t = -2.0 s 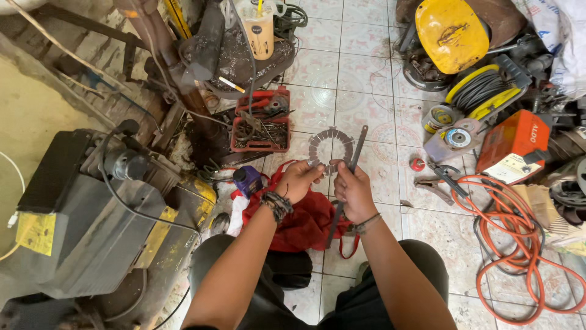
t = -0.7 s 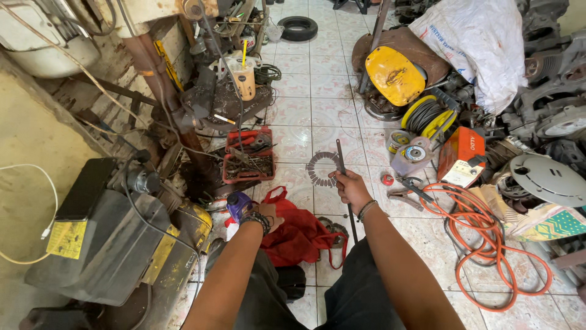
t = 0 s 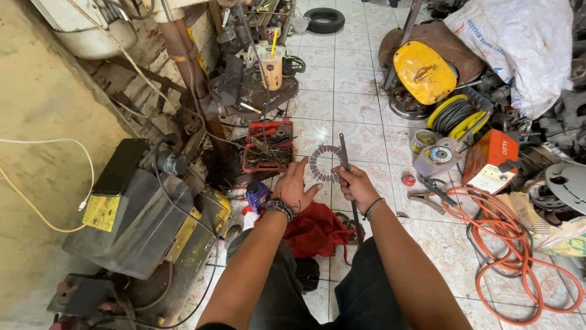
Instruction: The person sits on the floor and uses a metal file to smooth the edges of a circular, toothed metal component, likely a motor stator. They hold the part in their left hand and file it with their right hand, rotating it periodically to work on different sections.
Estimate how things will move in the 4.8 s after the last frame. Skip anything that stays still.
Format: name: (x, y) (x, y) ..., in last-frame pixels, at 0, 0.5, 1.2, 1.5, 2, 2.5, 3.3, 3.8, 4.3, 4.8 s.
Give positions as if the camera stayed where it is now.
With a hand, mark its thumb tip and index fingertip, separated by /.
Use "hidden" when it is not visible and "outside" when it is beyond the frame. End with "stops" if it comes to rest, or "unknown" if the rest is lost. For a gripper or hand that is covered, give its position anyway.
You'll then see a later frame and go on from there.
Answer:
toothed metal ring plate: (327, 163) (324, 166) (323, 161) (320, 160) (313, 155) (305, 153) (308, 157) (310, 155) (308, 154) (304, 154)
thin dark metal filing blade: (350, 185) (347, 185) (345, 189) (342, 187) (330, 185) (333, 175) (331, 179) (323, 176) stops
left hand: (320, 186)/(307, 158) (311, 180)/(304, 163) (308, 174)/(299, 157) (312, 174)/(309, 184) (312, 176)/(312, 180) (305, 170)/(306, 177) (306, 176)/(308, 182) stops
right hand: (340, 166)/(335, 170) (336, 169)/(332, 175) (333, 166)/(331, 174) (331, 165)/(328, 174) (324, 161)/(317, 174) (339, 162)/(317, 175) (335, 172)/(321, 186) (329, 170)/(317, 189) stops

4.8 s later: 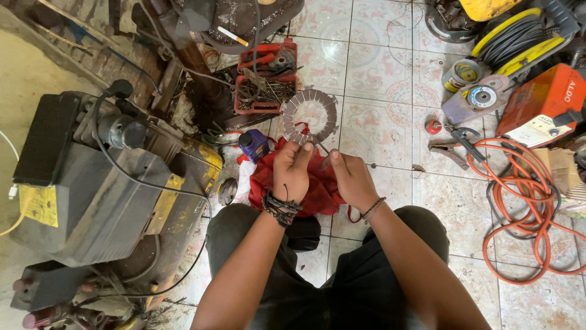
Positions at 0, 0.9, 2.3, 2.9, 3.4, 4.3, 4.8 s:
toothed metal ring plate: (309, 116) (314, 118) (163, 156) (180, 146) (204, 133) (282, 122) (305, 125)
thin dark metal filing blade: (329, 154) (327, 152) (207, 164) (216, 168) (229, 157) (297, 155) (309, 146)
left hand: (308, 145)/(310, 159) (309, 146)/(311, 161) (173, 182)/(186, 197) (190, 169)/(197, 193) (215, 157)/(218, 178) (279, 150)/(284, 160) (298, 151)/(302, 162)
right hand: (336, 149)/(324, 174) (335, 149)/(329, 175) (216, 167)/(227, 193) (221, 173)/(222, 198) (234, 160)/(251, 186) (304, 155)/(299, 179) (318, 149)/(314, 177)

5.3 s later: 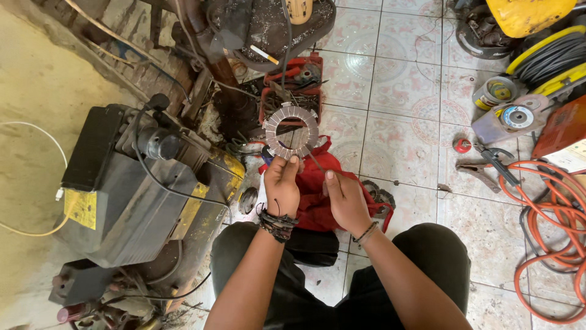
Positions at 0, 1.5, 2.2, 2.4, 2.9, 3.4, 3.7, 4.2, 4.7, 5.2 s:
toothed metal ring plate: (292, 131) (302, 134) (303, 137) (319, 143) (314, 142) (304, 135) (315, 144) (304, 137) (316, 144) (274, 128)
left hand: (293, 158)/(298, 169) (299, 162)/(303, 174) (300, 165)/(304, 178) (312, 168)/(315, 181) (309, 165)/(311, 178) (302, 163)/(305, 175) (310, 167)/(311, 181) (302, 165)/(306, 176) (311, 169)/(315, 177) (278, 153)/(283, 165)

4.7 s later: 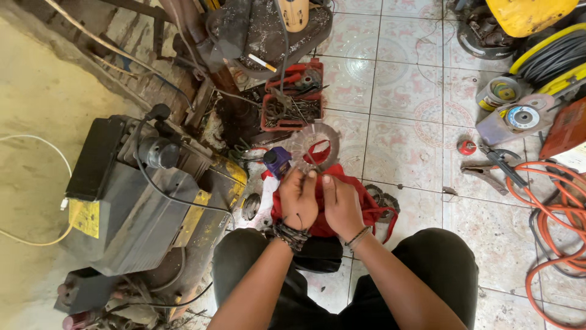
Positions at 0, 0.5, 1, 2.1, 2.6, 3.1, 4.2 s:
toothed metal ring plate: (314, 148) (272, 133) (297, 133) (303, 137) (317, 145) (312, 144) (289, 136)
left hand: (310, 173)/(314, 181) (276, 158)/(281, 170) (295, 162)/(300, 170) (300, 165)/(304, 178) (313, 169)/(318, 178) (308, 170)/(313, 177) (291, 162)/(296, 174)

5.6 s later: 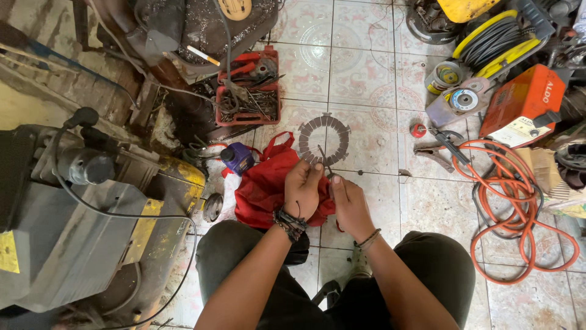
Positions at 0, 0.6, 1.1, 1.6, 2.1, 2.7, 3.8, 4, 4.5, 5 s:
toothed metal ring plate: (324, 140) (322, 145) (323, 146) (310, 139) (323, 148) (268, 124) (299, 132) (294, 134) (314, 144) (300, 136)
thin dark metal filing blade: (330, 171) (325, 172) (324, 170) (320, 174) (323, 169) (310, 179) (313, 176) (312, 175) (315, 168) (312, 175)
left hand: (316, 163)/(314, 182) (312, 166)/(314, 182) (315, 168)/(316, 182) (302, 166)/(305, 179) (314, 171)/(316, 180) (273, 150)/(279, 163) (294, 160)/(296, 172) (293, 161)/(296, 175) (304, 170)/(309, 176) (294, 164)/(299, 175)
right hand: (339, 176)/(332, 203) (333, 177)/(328, 203) (331, 176)/(326, 200) (327, 178)/(324, 202) (328, 174)/(324, 197) (321, 181)/(319, 206) (320, 180)/(319, 200) (321, 179)/(316, 199) (324, 173)/(318, 197) (320, 178)/(317, 202)

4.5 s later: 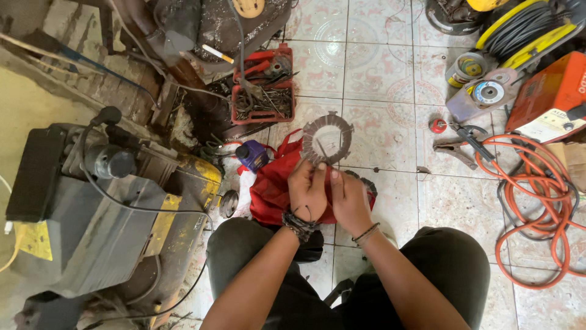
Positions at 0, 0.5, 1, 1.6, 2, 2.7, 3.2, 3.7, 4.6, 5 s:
toothed metal ring plate: (328, 139) (314, 132) (305, 127) (307, 127) (306, 127) (312, 134) (317, 135) (307, 131) (309, 132) (280, 122)
thin dark metal filing blade: (329, 163) (326, 171) (328, 173) (321, 162) (320, 162) (317, 157) (320, 155) (317, 156) (316, 157) (312, 166)
left hand: (317, 165)/(323, 171) (308, 160)/(312, 170) (303, 155)/(307, 165) (304, 155)/(307, 168) (303, 153)/(308, 167) (312, 159)/(316, 171) (315, 160)/(320, 171) (306, 158)/(312, 166) (306, 161)/(312, 168) (283, 151)/(288, 163)
right hand: (337, 169)/(332, 193) (334, 173)/(331, 198) (336, 179)/(324, 185) (338, 193)/(326, 160) (337, 195)/(323, 162) (333, 191)/(319, 159) (334, 189)/(322, 157) (332, 190)/(319, 158) (332, 192)/(320, 161) (332, 198)/(315, 170)

